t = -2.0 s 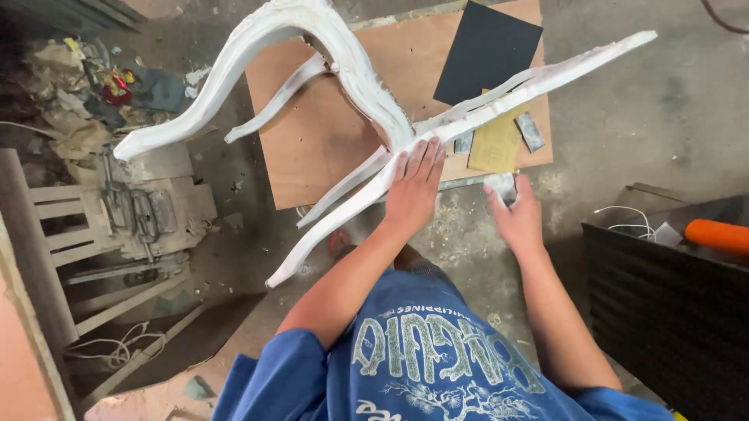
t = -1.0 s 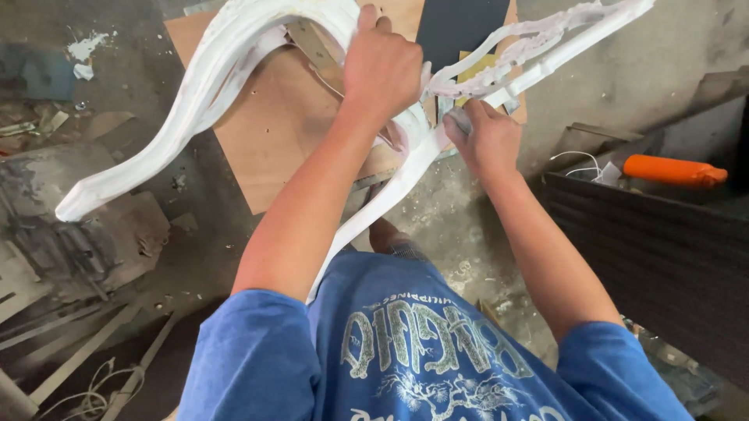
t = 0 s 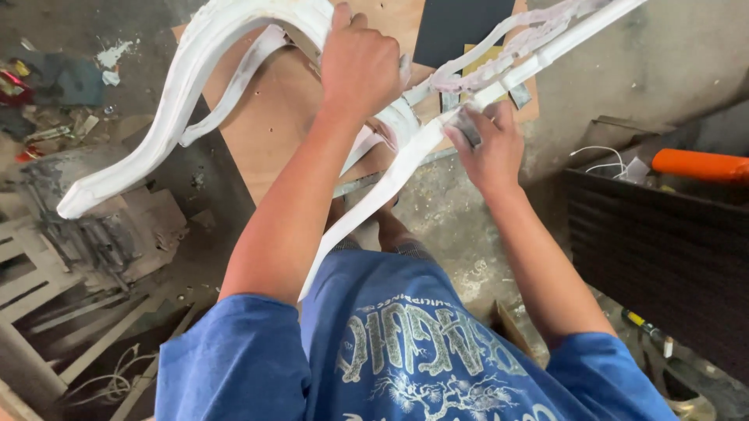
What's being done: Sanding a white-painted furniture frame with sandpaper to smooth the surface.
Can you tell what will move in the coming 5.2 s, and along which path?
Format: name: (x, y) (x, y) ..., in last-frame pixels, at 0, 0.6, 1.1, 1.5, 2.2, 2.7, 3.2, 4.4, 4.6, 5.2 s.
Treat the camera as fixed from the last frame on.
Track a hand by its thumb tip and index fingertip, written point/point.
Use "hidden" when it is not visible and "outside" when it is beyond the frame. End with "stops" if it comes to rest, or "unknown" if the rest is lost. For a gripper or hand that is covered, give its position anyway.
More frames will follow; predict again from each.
small folded gray sandpaper: (465, 125) (469, 122) (467, 122) (461, 122) (460, 141) (440, 133) (435, 136) stops
right hand: (445, 128)/(464, 105) (472, 154)/(454, 124) (469, 155)/(445, 127) (470, 157)/(445, 130) (466, 172)/(447, 141) (451, 165)/(431, 137) (449, 169)/(429, 139) (433, 170)/(423, 145) (447, 172)/(435, 144) (442, 171)/(430, 139)

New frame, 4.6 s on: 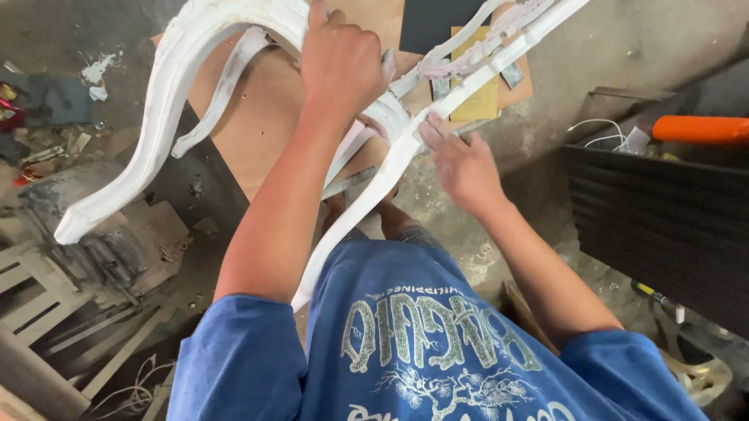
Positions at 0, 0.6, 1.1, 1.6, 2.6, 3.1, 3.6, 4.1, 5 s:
small folded gray sandpaper: (431, 126) (426, 128) (457, 107) (455, 109) (444, 105) (450, 105) (460, 96) (492, 126) (480, 109)
left hand: (388, 49)/(356, 72) (390, 50)/(358, 70) (369, 50)/(356, 73) (382, 48)/(353, 74) stops
right hand: (440, 160)/(426, 133) (435, 160)/(420, 129) (458, 138)/(438, 113) (461, 134)/(442, 114) (444, 131)/(432, 107) (475, 129)/(441, 113) (455, 127)/(450, 95) (487, 142)/(474, 121) (486, 128)/(465, 107)

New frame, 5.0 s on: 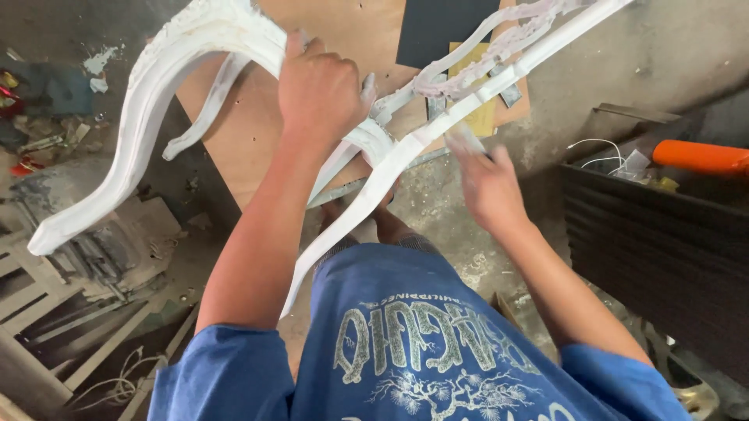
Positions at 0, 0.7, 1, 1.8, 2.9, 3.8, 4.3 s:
small folded gray sandpaper: (463, 140) (459, 123) (469, 153) (443, 107) (438, 126) (438, 130) (431, 195)
left hand: (370, 75)/(336, 98) (370, 74)/(337, 97) (369, 73)/(336, 99) (372, 74)/(337, 95) (372, 75)/(338, 95) (372, 77)/(338, 98) (372, 80)/(362, 77)
right hand: (468, 159)/(448, 137) (453, 146)/(441, 124) (477, 178)/(456, 158) (441, 146)/(429, 113) (444, 165)/(434, 117) (447, 168)/(433, 122) (453, 226)/(432, 181)

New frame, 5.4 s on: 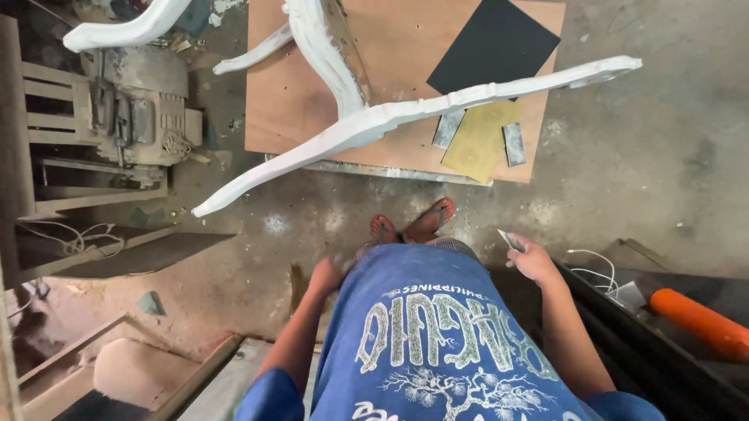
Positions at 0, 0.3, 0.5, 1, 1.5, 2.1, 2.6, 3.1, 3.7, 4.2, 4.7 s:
small folded gray sandpaper: (510, 241) (528, 275) (524, 272) (527, 280) (506, 304) (431, 231) (384, 113) (401, 113) (405, 115) (413, 114) (401, 111)
left hand: (357, 265)/(349, 259) outside outside/(254, 416) outside outside (440, 253)/(424, 223) (395, 126)/(384, 105) (417, 124)/(396, 107) (423, 127)/(397, 106) (432, 152)/(409, 112) (428, 136)/(413, 107)
right hand: (507, 254)/(510, 239) (523, 279)/(525, 267) (515, 276)/(525, 266) (518, 290)/(526, 278) (508, 309)/(510, 304) (448, 239)/(441, 228) (467, 70)/(471, 71) (471, 73)/(476, 68) stops

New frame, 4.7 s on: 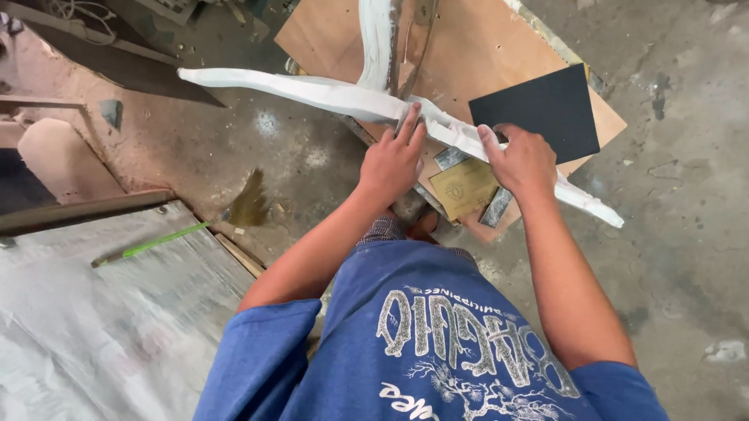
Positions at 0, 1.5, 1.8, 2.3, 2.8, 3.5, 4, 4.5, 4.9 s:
small folded gray sandpaper: (408, 118) (419, 125) (418, 119) (403, 156) (418, 118) (417, 113) (404, 109) (411, 133) (364, 108)
left hand: (416, 156)/(419, 123) (418, 166)/(431, 131) (420, 153)/(432, 126) (405, 181)/(415, 156) (412, 150)/(421, 118) (417, 145)/(427, 111) (398, 142)/(411, 109) (409, 158)/(420, 114) (373, 134)/(377, 105)

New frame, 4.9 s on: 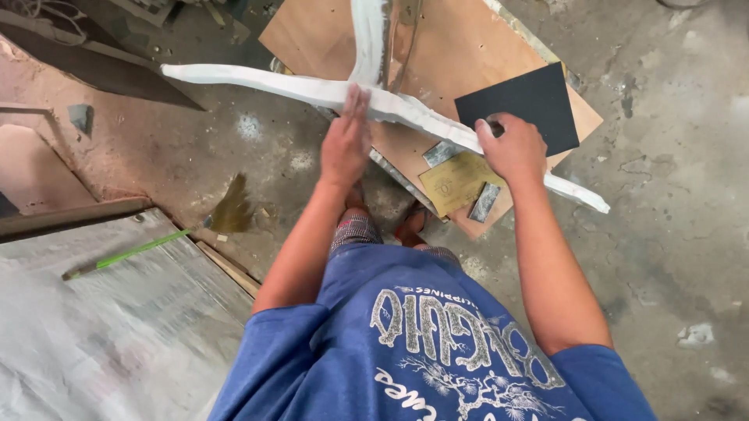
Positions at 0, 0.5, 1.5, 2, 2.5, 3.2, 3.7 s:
white wooden chair frame: (369, 63) (373, 61) (387, 55) (378, 66) (372, 71) (369, 68) (359, 58)
small folded gray sandpaper: (357, 101) (302, 85) (173, 73) (333, 102) (392, 123) (416, 143) (357, 209)
left hand: (366, 127)/(371, 98) (312, 113)/(311, 80) (202, 108)/(174, 65) (346, 132)/(340, 99) (402, 146)/(412, 114) (416, 172)/(414, 135) (348, 209)/(356, 204)
right hand: (477, 127)/(487, 125) (481, 124)/(486, 120) (493, 128)/(491, 125) (485, 124)/(491, 121) (480, 127)/(486, 125) (477, 127)/(483, 126) (365, 221)/(361, 193)

